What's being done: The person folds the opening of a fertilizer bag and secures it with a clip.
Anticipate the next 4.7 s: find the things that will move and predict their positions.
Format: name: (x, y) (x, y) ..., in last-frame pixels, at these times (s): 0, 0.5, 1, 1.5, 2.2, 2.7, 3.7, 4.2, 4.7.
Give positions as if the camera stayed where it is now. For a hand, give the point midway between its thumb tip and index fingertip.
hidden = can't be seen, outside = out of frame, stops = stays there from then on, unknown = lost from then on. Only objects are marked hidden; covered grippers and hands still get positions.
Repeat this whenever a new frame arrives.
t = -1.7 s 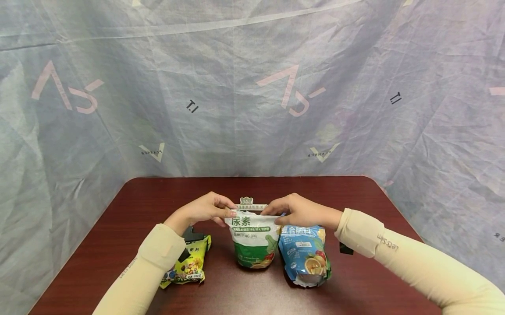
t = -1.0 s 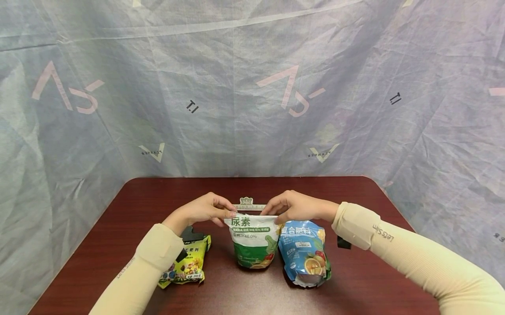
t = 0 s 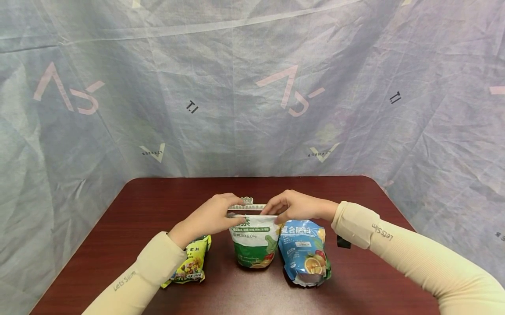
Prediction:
left hand: (246, 214) (247, 222) (247, 224) (246, 224) (244, 224) (244, 224) (244, 225) (245, 226) (247, 208)

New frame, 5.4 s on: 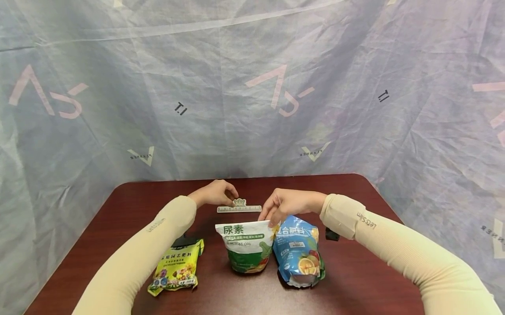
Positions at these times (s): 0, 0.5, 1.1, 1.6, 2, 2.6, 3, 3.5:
left hand: (237, 203) (238, 200) (240, 201) (244, 204) (244, 208) stops

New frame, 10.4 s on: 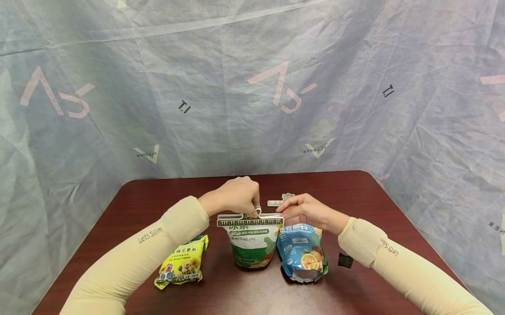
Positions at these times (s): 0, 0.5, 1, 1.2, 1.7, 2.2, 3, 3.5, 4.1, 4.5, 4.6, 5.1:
left hand: (255, 218) (259, 219) (260, 219) (261, 218) (260, 217) (260, 217) (259, 213) (258, 213) (257, 214) (247, 202) (243, 205) (232, 222)

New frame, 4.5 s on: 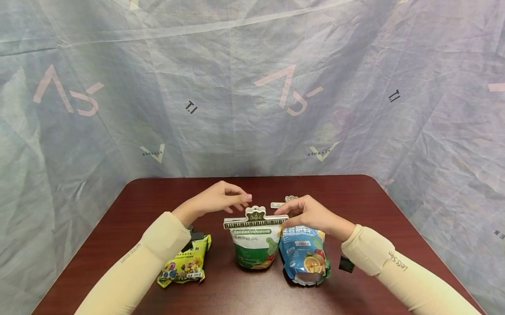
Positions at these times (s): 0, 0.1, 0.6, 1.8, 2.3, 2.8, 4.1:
left hand: (252, 203) (248, 205) (237, 222) stops

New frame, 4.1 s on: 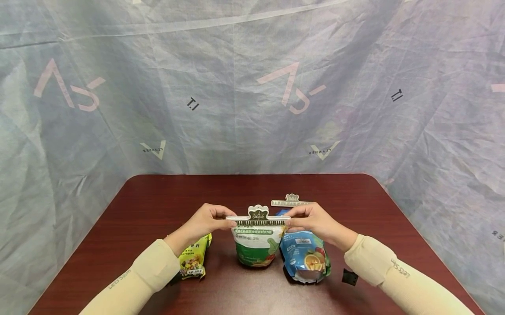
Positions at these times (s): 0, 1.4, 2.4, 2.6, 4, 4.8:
green and white fertilizer bag: (257, 243) (248, 254) (245, 252) stops
white piano-key pattern clip: (258, 220) (249, 219) (246, 214) (246, 213) (245, 218) (245, 220)
left hand: (237, 223) (230, 221) (228, 217) (228, 217) (227, 217) (224, 213)
right hand: (285, 222) (277, 222) (269, 216) (269, 215) (266, 217) (265, 217)

